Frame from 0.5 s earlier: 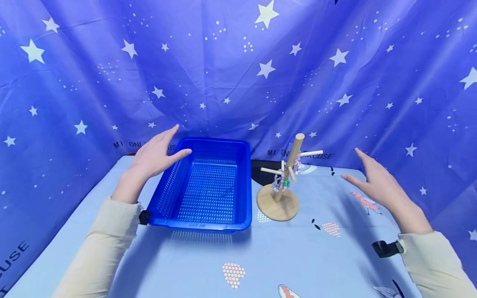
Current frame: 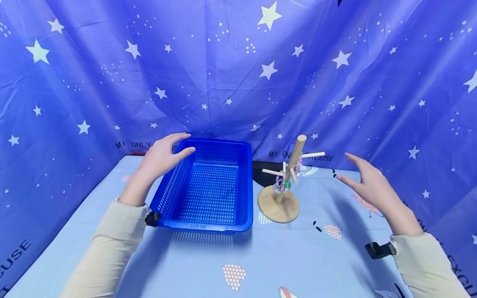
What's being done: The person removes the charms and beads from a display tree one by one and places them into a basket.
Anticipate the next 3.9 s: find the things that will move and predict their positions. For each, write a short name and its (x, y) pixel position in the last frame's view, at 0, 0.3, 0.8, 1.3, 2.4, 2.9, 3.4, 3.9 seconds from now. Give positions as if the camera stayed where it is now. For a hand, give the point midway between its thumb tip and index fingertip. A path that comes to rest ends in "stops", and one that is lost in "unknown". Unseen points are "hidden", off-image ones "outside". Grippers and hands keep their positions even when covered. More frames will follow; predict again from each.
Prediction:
left hand: (194, 142) (197, 143) (208, 147) (218, 152) (236, 168) (241, 172) (246, 172) (251, 167)
right hand: (346, 164) (341, 163) (334, 161) (328, 159) (320, 155) (324, 152) stops

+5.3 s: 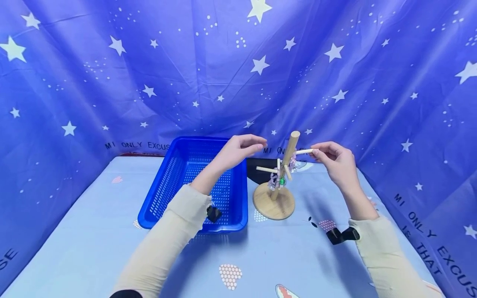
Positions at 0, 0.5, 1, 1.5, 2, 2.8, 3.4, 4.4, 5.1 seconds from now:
purple bead bracelet: (274, 181) (274, 181) (274, 181) (274, 181) (274, 181) (273, 181) (270, 180) (258, 174) (249, 166)
left hand: (269, 144) (272, 150) (276, 156) (280, 162) (283, 168) (278, 171) (274, 170) (264, 166) (257, 157)

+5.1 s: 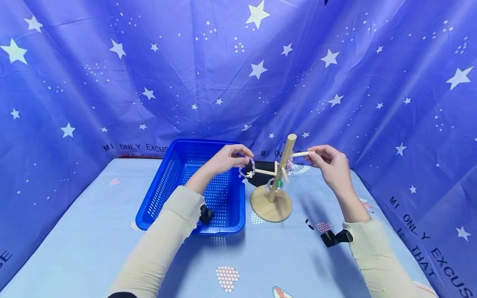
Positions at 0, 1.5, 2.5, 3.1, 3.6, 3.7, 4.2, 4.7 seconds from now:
purple bead bracelet: (247, 168) (235, 156) (224, 166) (220, 175) (219, 175) (218, 176) stops
left hand: (254, 159) (238, 145) (231, 158) (228, 170) (225, 170) (224, 170) (219, 171) (221, 166)

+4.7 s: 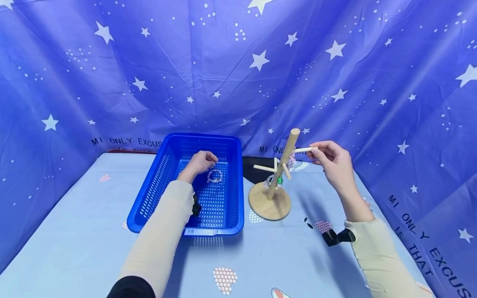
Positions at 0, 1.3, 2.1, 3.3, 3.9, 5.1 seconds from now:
left hand: (218, 163) (254, 137) (282, 155) (286, 168) (288, 173) (291, 177)

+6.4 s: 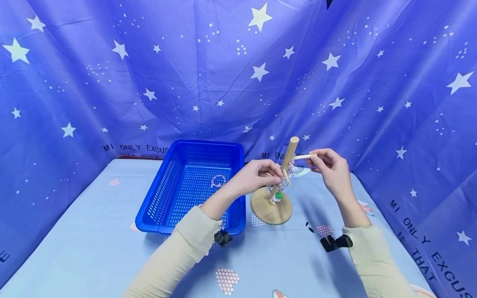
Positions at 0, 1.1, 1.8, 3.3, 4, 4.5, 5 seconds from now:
green and white charm keychain: (279, 195) (253, 173) (236, 162) (213, 170) (211, 176) (208, 175) (207, 175)
left hand: (285, 180) (256, 156) (236, 147) (215, 157) (211, 162) (205, 161) (201, 163)

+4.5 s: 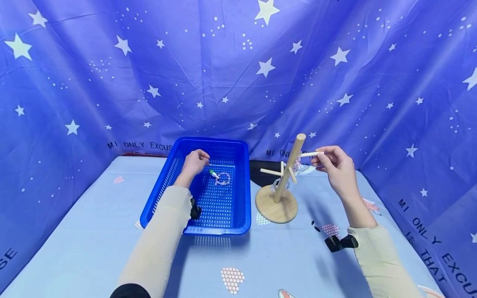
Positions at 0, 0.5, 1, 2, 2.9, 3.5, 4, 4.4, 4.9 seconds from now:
left hand: (209, 159) (206, 161) (203, 160) (216, 148) (229, 147) (238, 151) (251, 156) (272, 171) (278, 172)
right hand: (321, 152) (321, 152) (321, 152) (322, 151) (311, 141) (304, 138) (307, 137) (308, 142) (322, 158)

